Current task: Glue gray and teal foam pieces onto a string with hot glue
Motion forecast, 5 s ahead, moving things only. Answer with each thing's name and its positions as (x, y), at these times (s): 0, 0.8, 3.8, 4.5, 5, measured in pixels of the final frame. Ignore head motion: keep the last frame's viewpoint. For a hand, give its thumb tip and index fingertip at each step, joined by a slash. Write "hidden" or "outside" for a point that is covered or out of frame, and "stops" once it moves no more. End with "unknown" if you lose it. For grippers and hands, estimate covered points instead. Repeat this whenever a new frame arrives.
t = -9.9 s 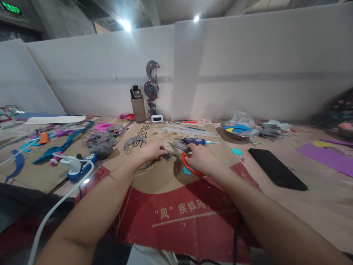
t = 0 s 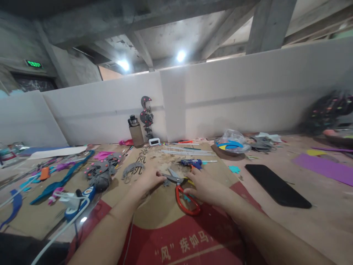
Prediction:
scissors with red and yellow handles: (183, 186) (183, 171) (177, 199) (183, 184) hidden
small gray foam piece: hidden (165, 177) (159, 161) (163, 161) (157, 156)
left hand: (165, 178)/(162, 180) (167, 183)/(164, 182) (167, 163)/(165, 164) (167, 162)/(166, 161) (160, 157)/(157, 157)
right hand: (185, 189)/(187, 180) (185, 174)/(185, 162) (192, 162)/(188, 147) (183, 189)/(187, 181) unknown

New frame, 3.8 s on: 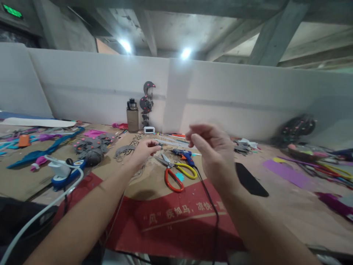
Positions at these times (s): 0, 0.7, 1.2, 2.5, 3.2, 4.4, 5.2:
scissors with red and yellow handles: (174, 169) (172, 170) hidden (176, 156) (174, 157) stops
left hand: (162, 147)/(159, 148) (162, 146)/(161, 145) (157, 140)/(154, 140) (162, 143)/(158, 142) (166, 150)/(163, 147) (166, 149)/(163, 147) (166, 147)/(162, 145)
right hand: (193, 139)/(191, 128) (172, 173)/(176, 167) unknown

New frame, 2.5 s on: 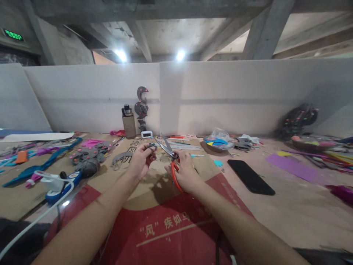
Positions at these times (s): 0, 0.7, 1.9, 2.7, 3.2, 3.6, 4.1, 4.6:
left hand: (157, 148)/(153, 148) (161, 155)/(158, 152) stops

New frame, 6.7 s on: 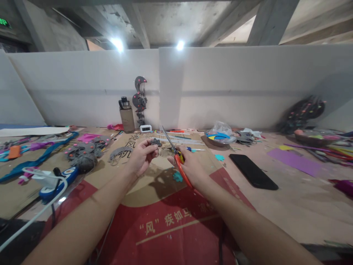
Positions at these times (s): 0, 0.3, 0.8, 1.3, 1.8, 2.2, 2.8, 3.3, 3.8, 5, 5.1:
right hand: (171, 158)/(172, 148) (172, 158)/(173, 147) (169, 162)/(170, 150) (168, 163)/(169, 151) (167, 164)/(168, 151) (166, 165)/(168, 152) (168, 161)/(168, 151) (166, 165)/(169, 149) stops

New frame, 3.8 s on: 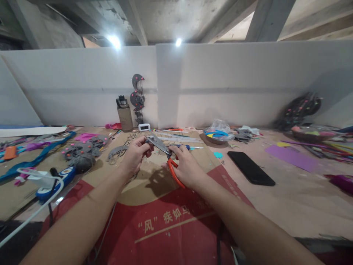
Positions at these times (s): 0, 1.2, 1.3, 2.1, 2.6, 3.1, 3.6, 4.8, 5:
scissors with red and yellow handles: (169, 154) (169, 154) (169, 154) (183, 145) (181, 149) (181, 147) (172, 156) stops
small gray foam piece: (149, 143) (150, 144) (150, 145) (163, 151) (169, 153) (162, 147) (154, 144) stops
left hand: (152, 146)/(153, 145) (153, 147)/(154, 146) (154, 147)/(154, 146) (164, 153)/(161, 156) (169, 156)/(166, 159) (162, 146)/(160, 149) (156, 144)/(152, 145) (155, 144)/(151, 145) (153, 143)/(150, 142)
right hand: (164, 164)/(167, 149) (166, 163)/(167, 150) (165, 163)/(167, 150) (173, 151)/(176, 141) (171, 154)/(173, 145) (171, 150)/(173, 142) (165, 161)/(164, 153) (164, 164)/(163, 156) (165, 163)/(164, 157)

